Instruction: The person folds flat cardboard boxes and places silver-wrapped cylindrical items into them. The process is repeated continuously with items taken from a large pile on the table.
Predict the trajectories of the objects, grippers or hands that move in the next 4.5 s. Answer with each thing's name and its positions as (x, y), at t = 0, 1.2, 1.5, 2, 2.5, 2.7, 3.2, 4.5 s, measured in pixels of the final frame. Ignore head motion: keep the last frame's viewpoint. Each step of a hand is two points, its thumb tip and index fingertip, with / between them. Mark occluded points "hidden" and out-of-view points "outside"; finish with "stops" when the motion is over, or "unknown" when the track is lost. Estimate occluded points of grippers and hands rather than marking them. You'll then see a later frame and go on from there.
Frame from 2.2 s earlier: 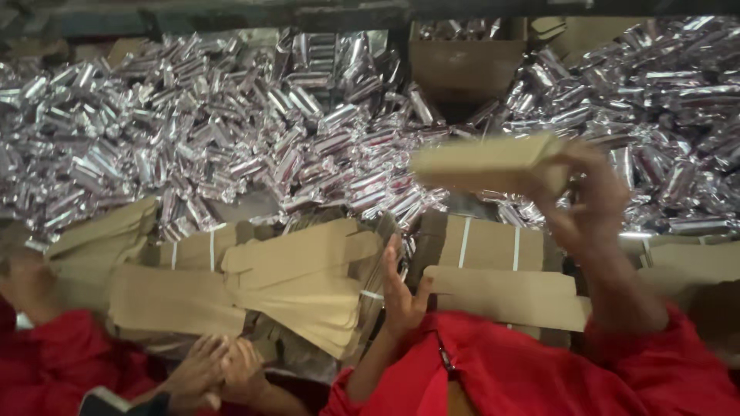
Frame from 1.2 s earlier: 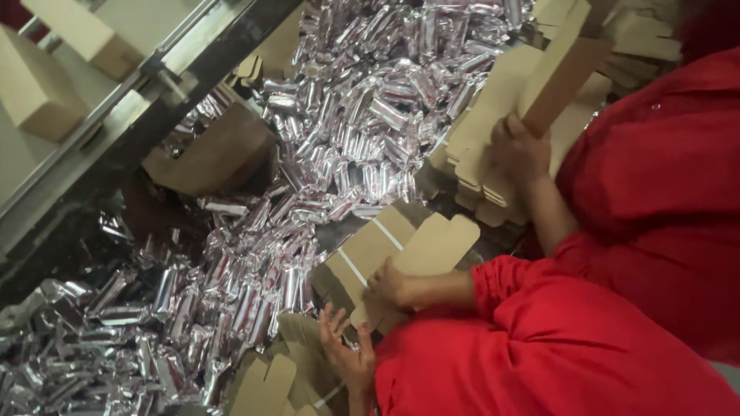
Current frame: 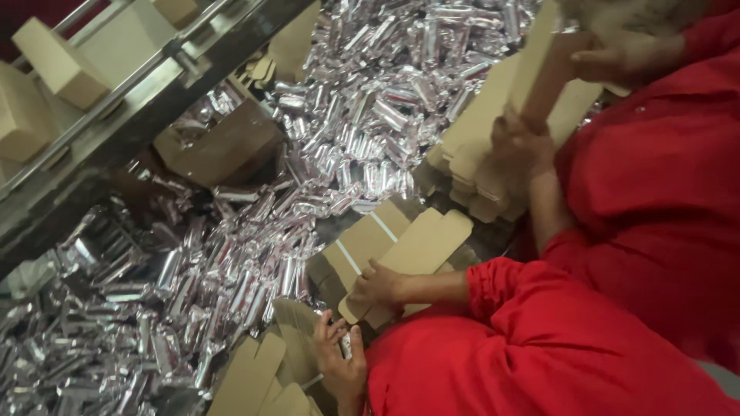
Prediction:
brown folding cardboard box: (413, 261) (396, 263) (407, 272) (398, 278) (387, 285) (388, 286) (389, 284) (310, 348)
left hand: (355, 329)/(326, 313) (346, 339)/(313, 337) (347, 344)/(315, 342) (342, 354)/(310, 355) (341, 362)/(308, 366) (343, 362)/(309, 366) (343, 357)/(311, 359) (353, 321)/(262, 363)
right hand: (404, 318)/(352, 298) (394, 312)/(341, 300) (408, 301)/(361, 289) (406, 316)/(358, 294) (402, 308)/(350, 299) (399, 307)/(347, 297) (396, 299)/(356, 302) (383, 265)/(373, 258)

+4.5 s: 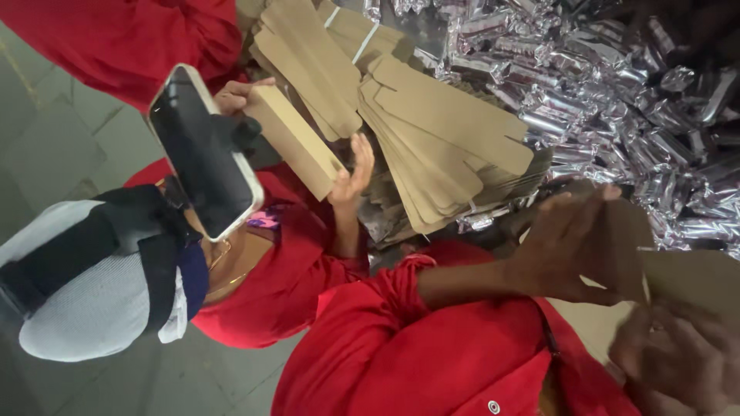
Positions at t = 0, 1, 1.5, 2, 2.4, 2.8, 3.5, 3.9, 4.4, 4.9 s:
brown folding cardboard box: (630, 263) (592, 264) (608, 265) (583, 238) (588, 231) (555, 229) (538, 223) (571, 216) (605, 256) (546, 248)
left hand: (618, 297)/(598, 195) (591, 314)/(628, 239) (569, 293)/(600, 235) (585, 267)/(601, 203) (579, 255)/(569, 206) (564, 239)/(546, 193) (550, 221)/(536, 174) (572, 244)/(552, 176) (584, 307)/(590, 237) (556, 284)/(543, 212)
right hand: (642, 316)/(659, 308) (659, 280)/(653, 270) (670, 287)/(665, 274) (633, 245)/(636, 203) (569, 232)/(597, 201) (542, 233)/(559, 204) (532, 224)/(540, 204) (581, 221)/(599, 202) outside (546, 210)/(549, 197)

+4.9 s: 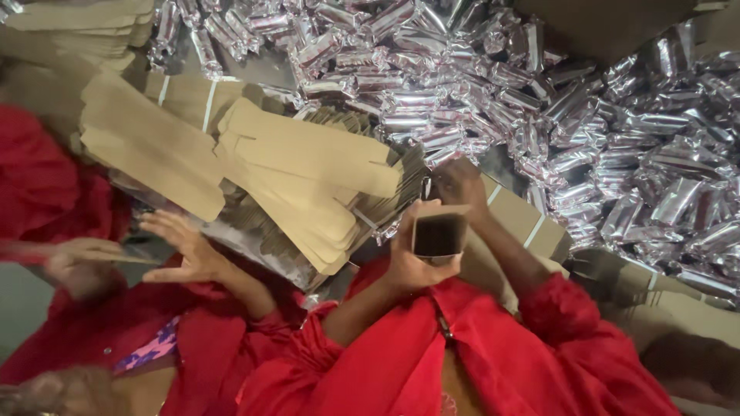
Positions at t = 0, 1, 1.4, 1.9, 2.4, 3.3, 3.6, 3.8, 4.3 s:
brown folding cardboard box: (438, 233) (447, 216) (459, 212) (468, 208) (459, 205) (467, 204) (461, 209) (471, 203) (472, 204)
bunch of silver-wrapped rolls: hidden (550, 111) (527, 227) (607, 223) (463, 209) (458, 213) (457, 214) (465, 222) hidden
left hand: (460, 261)/(423, 204) (460, 248)/(430, 186) (464, 251)/(439, 186) (466, 246)/(446, 185) (466, 245)/(442, 180) (469, 241)/(451, 199) (469, 238)/(451, 206) (470, 244)/(458, 210) (477, 233)/(453, 180)
right hand: (438, 185)/(437, 173) (552, 131)/(574, 93) (580, 265)/(545, 222) (599, 246)/(636, 175) (453, 226)/(481, 203) (446, 233)/(450, 221) (469, 228)/(476, 213) (486, 212)/(490, 165) (473, 203)/(464, 181)

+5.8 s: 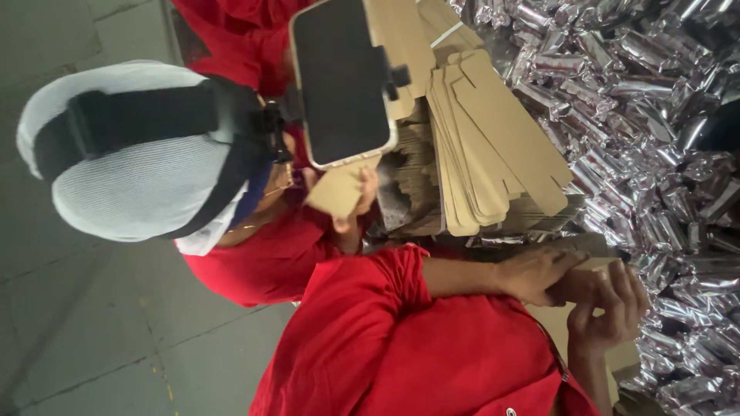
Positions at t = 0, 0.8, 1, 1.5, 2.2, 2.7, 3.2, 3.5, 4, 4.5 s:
brown folding cardboard box: (582, 281) (584, 305) (669, 324) hidden hidden hidden hidden hidden hidden hidden
brown folding cardboard box: (558, 332) (558, 332) (558, 332) (558, 332) (558, 332) (623, 343) (620, 342) (622, 344) (623, 349) (608, 372)
left hand: (563, 302)/(585, 254) (531, 316)/(562, 271) (526, 312)/(556, 280) (530, 321)/(544, 303) (522, 312)/(529, 297) (587, 82)/(605, 62) (477, 305)/(485, 299) (406, 311)/(406, 302) (394, 315)/(398, 304) (390, 181)/(398, 166)
right hand: (599, 279)/(601, 274) (607, 311)/(639, 306) (716, 358)/outside outside (579, 315)/(606, 304) (547, 328)/(577, 283) (558, 332)/(585, 283) (561, 335)/(586, 286) (569, 331)/(586, 287) (542, 345)/(566, 319)

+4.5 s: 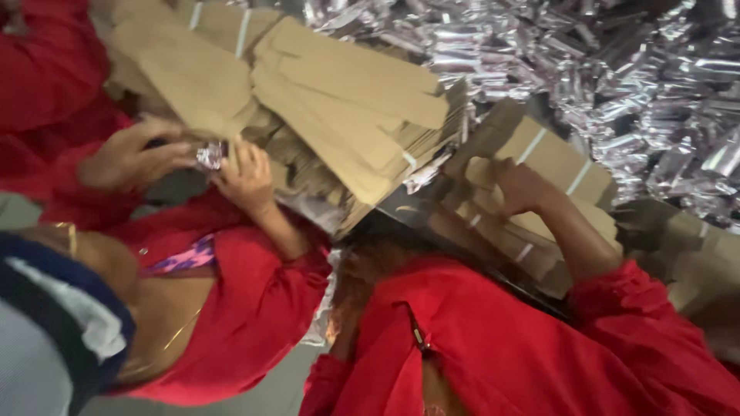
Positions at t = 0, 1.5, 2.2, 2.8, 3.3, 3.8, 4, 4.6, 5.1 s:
brown folding cardboard box: (543, 211) (512, 154) (523, 182) (532, 161) (530, 165) (527, 149) (529, 152) (530, 151) (555, 159)
left hand: (273, 181)/(266, 164) (391, 187)/(384, 156) (476, 162)/(488, 146) (533, 202)/(535, 106) (530, 202)/(523, 116) (540, 180)/(513, 92) (543, 184)/(522, 95) (538, 181)/(522, 100) (541, 187)/(525, 118)
right hand: (495, 216)/(500, 179) (477, 186)/(517, 98) (551, 167)/(554, 158) (585, 151)/(584, 160) (608, 133)/(613, 118) (572, 174)/(611, 143) (561, 168)/(586, 156) (540, 175)/(549, 161) (540, 155)/(628, 113)

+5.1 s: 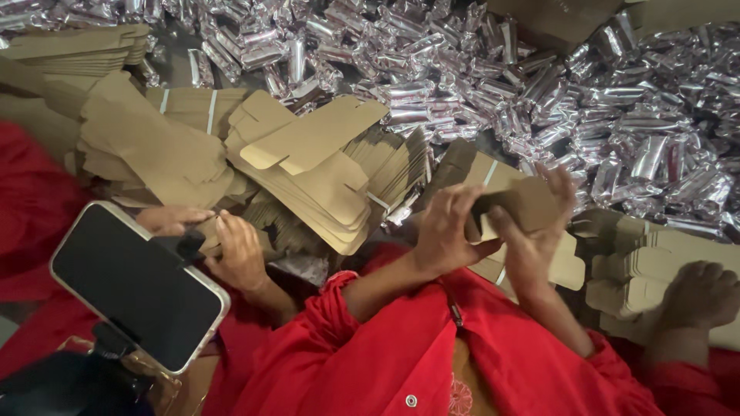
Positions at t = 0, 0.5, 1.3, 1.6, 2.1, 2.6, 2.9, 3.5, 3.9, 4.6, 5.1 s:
brown folding cardboard box: (509, 208) (475, 209) (462, 209) (534, 168) (488, 232) (482, 214) (463, 213) (468, 199) (483, 200) (494, 197) (492, 197)
bunch of silver-wrapped rolls: hidden hidden hidden hidden hidden hidden hidden (452, 76) (544, 90) (596, 198) (555, 200)
left hand: (503, 239)/(475, 185) (487, 223)/(461, 188) (471, 216)/(449, 175) (496, 264)/(508, 237) (500, 271)/(488, 210) (486, 248)/(467, 188) (482, 246)/(461, 184) (480, 235)/(457, 175) (488, 237)/(470, 176) (489, 239)/(484, 177) (490, 238)/(479, 174)
right hand: (495, 213)/(558, 172) (464, 224)/(476, 196) (465, 206)/(467, 195) (626, 153)/(614, 146) (491, 247)/(471, 226) (498, 133)/(518, 116) (494, 115)/(508, 97) (453, 109)/(448, 80) (541, 87)/(578, 62) (577, 191)/(591, 157) (536, 200)/(581, 199)

